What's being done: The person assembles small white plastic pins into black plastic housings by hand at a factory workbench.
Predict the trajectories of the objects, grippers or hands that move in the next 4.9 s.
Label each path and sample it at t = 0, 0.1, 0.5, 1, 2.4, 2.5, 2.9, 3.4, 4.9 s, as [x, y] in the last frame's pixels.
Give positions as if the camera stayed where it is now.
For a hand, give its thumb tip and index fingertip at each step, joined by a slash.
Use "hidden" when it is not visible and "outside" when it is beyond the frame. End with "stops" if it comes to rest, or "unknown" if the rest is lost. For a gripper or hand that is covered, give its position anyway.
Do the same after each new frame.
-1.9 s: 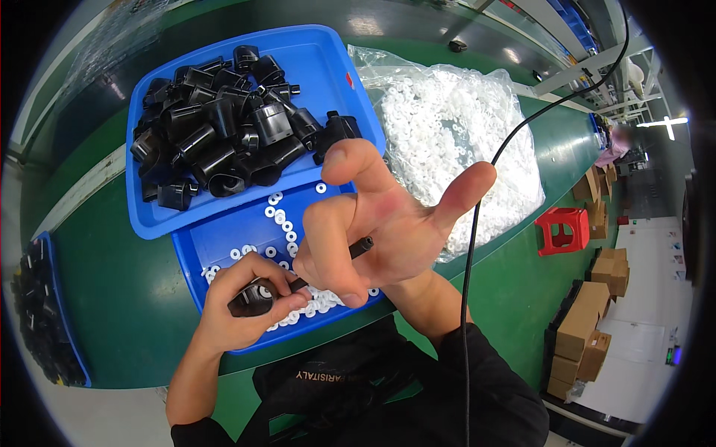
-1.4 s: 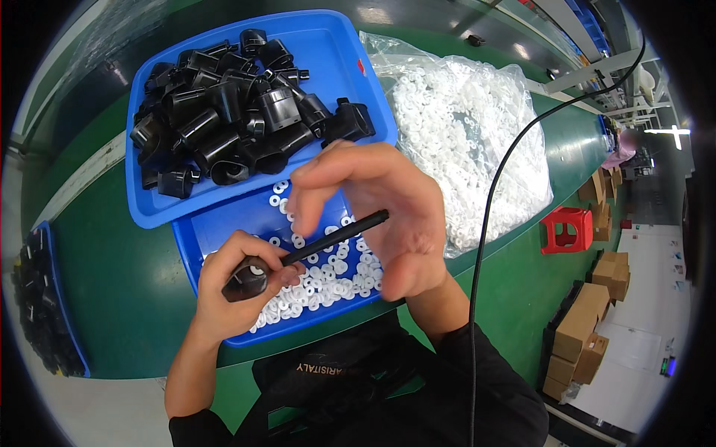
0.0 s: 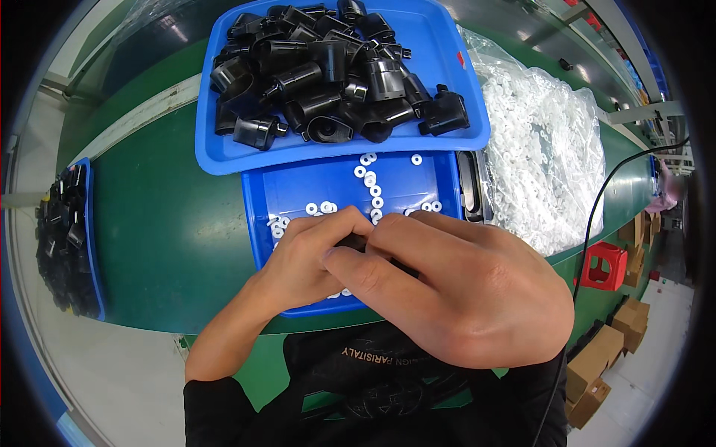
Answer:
black plastic housing: [351, 244] [351, 243] [352, 242] hidden [338, 251] [338, 251] [338, 252] [327, 251] [298, 274]
left hand: [369, 270]/[368, 239] [369, 270]/[366, 240] [369, 271]/[363, 242] [359, 256]/[357, 236] [355, 258]/[349, 233] [355, 259]/[349, 233] [343, 257]/[348, 233] [345, 257]/[340, 234] [340, 268]/[311, 261]
right hand: [393, 293]/[346, 252] [388, 294]/[342, 252] [383, 291]/[341, 250] [372, 280]/[336, 245] [411, 279]/[410, 267] [408, 279]/[407, 266] [389, 276]/[390, 266] [395, 280]/[396, 270] [422, 207]/[410, 187]

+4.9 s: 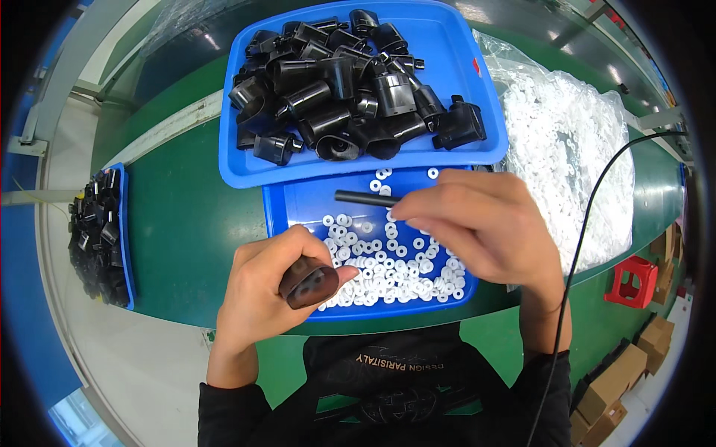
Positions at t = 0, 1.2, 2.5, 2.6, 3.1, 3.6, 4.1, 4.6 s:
black rod tool: [386, 201] [321, 231] [555, 116] [545, 115] [418, 197] [421, 180] [415, 182] [418, 210]
black plastic housing: [309, 283] [489, 34] [559, 51] stops
black plastic housing: [461, 126] [461, 126] [484, 165] [461, 201] [407, 242] [399, 243] [399, 237] [404, 265]
small white plastic ring pin: hidden hidden [532, 175] [525, 182] [427, 253] [402, 235] [407, 234] [408, 263]
left hand: [350, 279]/[320, 272] [473, 43]/[469, 32] [460, 199]/[478, 142] [444, 239]/[460, 180] [411, 266]/[401, 210] [408, 261]/[386, 206] [406, 263]/[379, 204] [409, 277]/[392, 204]
right hand: [427, 226]/[413, 207] [348, 261]/[351, 246] [527, 174]/[535, 164] [530, 182]/[538, 170] [438, 255]/[442, 243] [427, 268]/[430, 224] [417, 252]/[422, 214] [422, 275]/[419, 236]

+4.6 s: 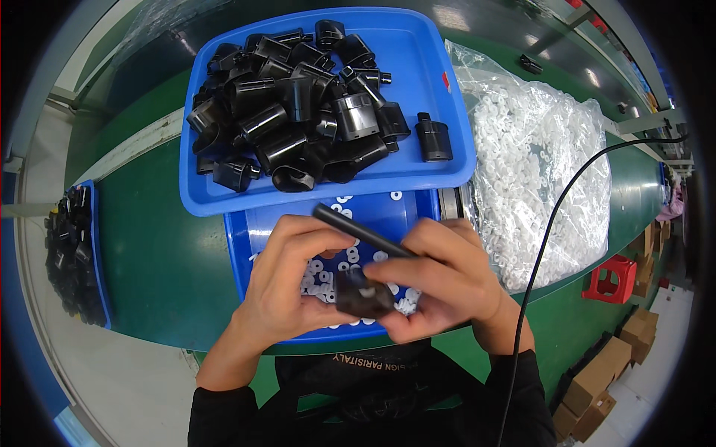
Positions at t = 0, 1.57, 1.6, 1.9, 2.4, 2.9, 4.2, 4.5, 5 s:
black rod tool: [375, 239] [359, 282] [359, 282] hidden hidden hidden hidden [373, 297] [350, 136]
black plastic housing: [362, 294] [331, 268] [333, 268] [337, 274] [320, 270] [321, 277] [299, 274] [272, 292] [275, 315]
left hand: [370, 302]/[348, 235] [358, 271]/[343, 255] [359, 271]/[344, 256] [353, 278]/[346, 264] [347, 267]/[332, 259] [349, 282]/[340, 267] [328, 258]/[309, 255] [315, 282]/[292, 282] [304, 295]/[284, 295]
right hand: [381, 303]/[375, 268] [401, 322]/[392, 296] [396, 321]/[394, 299] [386, 313]/[381, 298] [365, 306]/[362, 299] [379, 321]/[377, 307] [345, 311]/[331, 292] [407, 307]/[393, 290] [392, 184]/[354, 165]

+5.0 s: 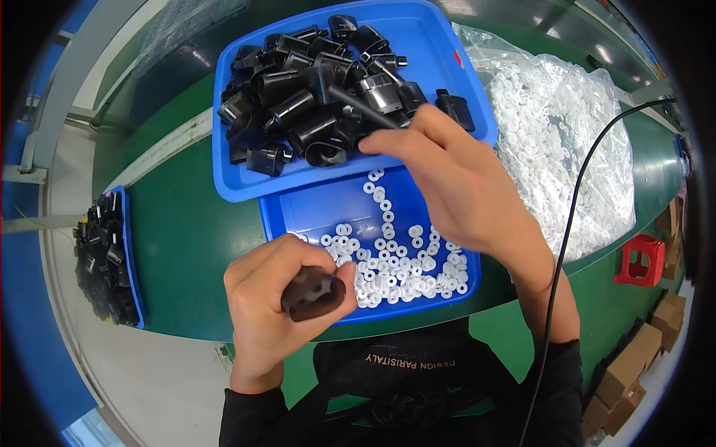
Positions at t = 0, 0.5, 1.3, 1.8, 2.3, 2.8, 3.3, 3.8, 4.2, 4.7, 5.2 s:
black rod tool: [375, 115] [340, 218] [312, 234] [348, 276] [417, 303] [398, 189] [396, 180] [408, 197] [399, 208] [399, 217] [439, 218]
black plastic housing: [312, 293] outside [477, 16] [519, 31] stops
black plastic housing: [454, 111] [454, 111] [454, 111] [458, 113] [417, 118] [391, 246] [390, 241] [409, 254] [403, 259] [404, 267] [374, 267]
left hand: [341, 272]/[321, 271] [426, 21]/outside [466, 25]/[462, 8] [450, 134]/[443, 101] [417, 162]/[430, 93] [390, 269]/[402, 229] [388, 271]/[386, 214] [394, 285]/[401, 214] [380, 275]/[400, 226] [404, 293]/[407, 238] [389, 285]/[394, 253]
right hand: [419, 159]/[381, 142] [379, 245]/[378, 232] [344, 257]/[344, 245] [398, 289]/[395, 278] [486, 333]/[470, 326] [425, 264]/[421, 242] [416, 272]/[402, 220] [429, 279]/[419, 232] [425, 269]/[412, 231] [423, 282]/[408, 244] [454, 246]/[439, 200]

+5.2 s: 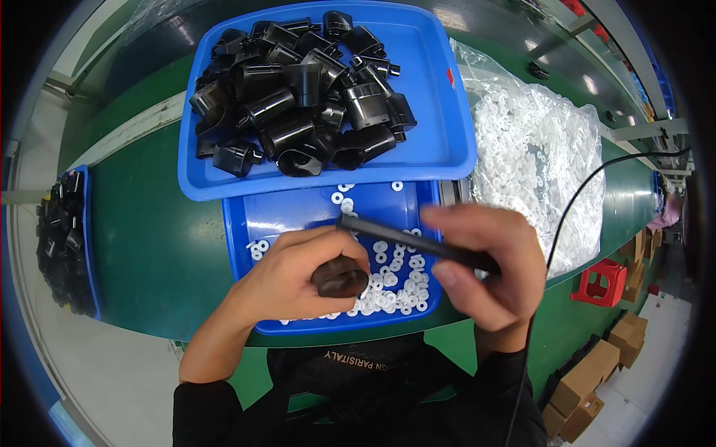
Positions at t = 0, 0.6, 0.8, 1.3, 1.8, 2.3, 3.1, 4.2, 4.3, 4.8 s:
black rod tool: [416, 241] [374, 274] [363, 282] hidden hidden hidden hidden hidden hidden [376, 299]
black plastic housing: [340, 278] [336, 278] [336, 281] [322, 268] [315, 274] [306, 266] [289, 271] [301, 273] [302, 277] [284, 274]
left hand: [353, 296]/[360, 265] [355, 287]/[351, 267] [356, 290]/[352, 268] [349, 274]/[343, 253] [355, 274]/[342, 261] [343, 272]/[333, 253] [339, 265]/[327, 256] [342, 276]/[330, 258] [343, 277]/[332, 260] [328, 271]/[309, 264]
right hand: [429, 271]/[419, 224] [411, 322]/[398, 289] [401, 321]/[390, 290] [393, 317]/[395, 303] [387, 323]/[388, 308] [387, 317]/[389, 304] [383, 326]/[392, 326] [376, 318]/[385, 309] [372, 321]/[378, 309] [392, 304]/[392, 289]

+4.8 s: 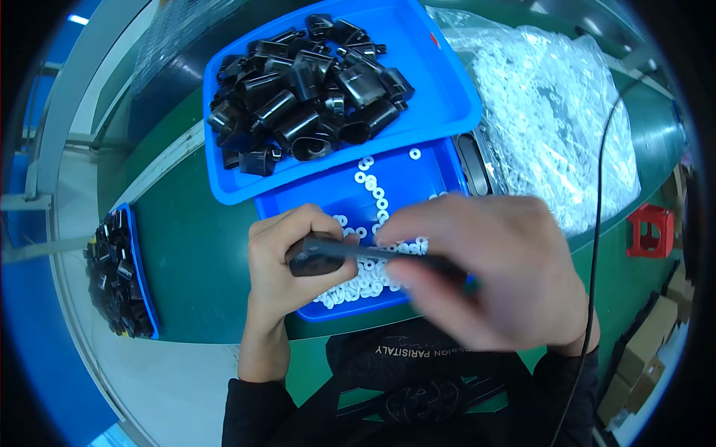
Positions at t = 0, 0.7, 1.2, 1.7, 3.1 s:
black rod tool: [392, 256] [329, 228] [317, 239] [341, 212] [399, 225]
black plastic housing: [314, 256] [392, 39] [447, 9] [487, 6] [487, 6]
black plastic housing: [360, 85] [360, 85] hidden hidden [388, 242]
left hand: [356, 247]/[335, 242] [406, 73]/[364, 39] [450, 22]/[436, 1] [393, 11]/[384, 2] [392, 260]/[401, 211]
right hand: [411, 261]/[403, 242] [373, 245]/[371, 233] [352, 259]/[357, 246] [372, 241]/[374, 231] [417, 254]/[403, 236]

